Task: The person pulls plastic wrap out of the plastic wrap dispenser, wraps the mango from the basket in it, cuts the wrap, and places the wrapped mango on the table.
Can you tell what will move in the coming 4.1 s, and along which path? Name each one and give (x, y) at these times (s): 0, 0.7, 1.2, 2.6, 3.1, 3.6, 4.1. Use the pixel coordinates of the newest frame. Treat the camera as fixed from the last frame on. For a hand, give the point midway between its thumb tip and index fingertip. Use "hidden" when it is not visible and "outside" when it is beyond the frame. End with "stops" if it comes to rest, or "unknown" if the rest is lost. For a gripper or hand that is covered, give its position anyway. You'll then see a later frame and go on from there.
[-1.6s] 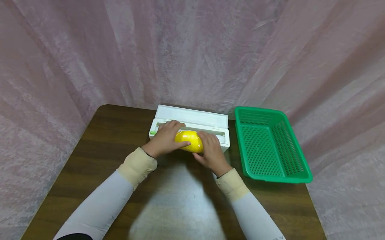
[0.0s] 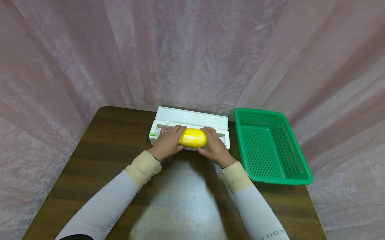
yellow mango in clear plastic wrap: (192, 138) (194, 136) (194, 132) (195, 125) (196, 122) (197, 120) (198, 118)
left hand: (183, 137) (183, 134) (182, 131) (183, 123) (184, 121) (185, 119) (186, 117)
right hand: (197, 139) (198, 136) (199, 134) (201, 126) (202, 123) (204, 122) (206, 120)

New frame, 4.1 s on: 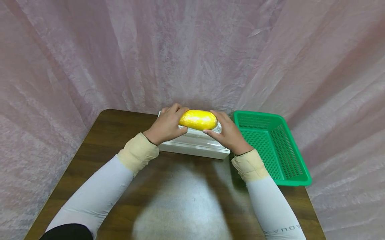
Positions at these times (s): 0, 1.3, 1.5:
yellow mango in clear plastic wrap: (198, 120) (199, 127) (198, 134)
left hand: (186, 119) (186, 125) (185, 132)
right hand: (205, 122) (208, 130) (207, 137)

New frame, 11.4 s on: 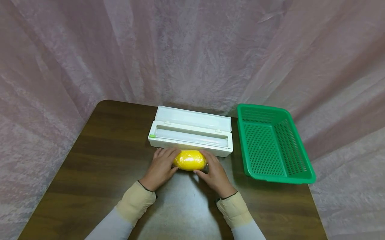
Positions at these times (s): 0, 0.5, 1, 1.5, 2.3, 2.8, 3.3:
left hand: (178, 160) (178, 159) (174, 156) (149, 138) (153, 134) stops
right hand: (195, 161) (195, 161) (195, 158) (176, 154) (158, 138) stops

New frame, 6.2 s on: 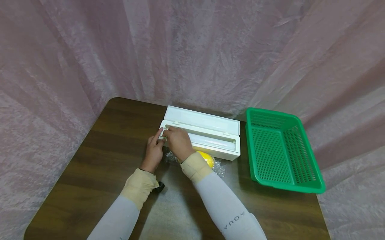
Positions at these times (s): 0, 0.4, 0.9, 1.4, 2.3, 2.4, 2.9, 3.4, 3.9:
small green slide cutter: (165, 136) (166, 136) (167, 137) (169, 138) (173, 138) (173, 138) (174, 138) (175, 139) (179, 140)
right hand: (165, 136) (166, 136) (167, 136) (169, 137) (172, 137) (172, 137) (173, 138) (175, 138) (178, 138)

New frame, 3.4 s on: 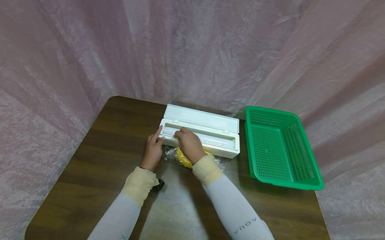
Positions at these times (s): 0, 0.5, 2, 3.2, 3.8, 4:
small green slide cutter: (176, 137) (179, 138) (194, 141) (204, 142) (211, 143) (213, 144)
right hand: (175, 136) (178, 137) (192, 140) (201, 142) (208, 143) (210, 144)

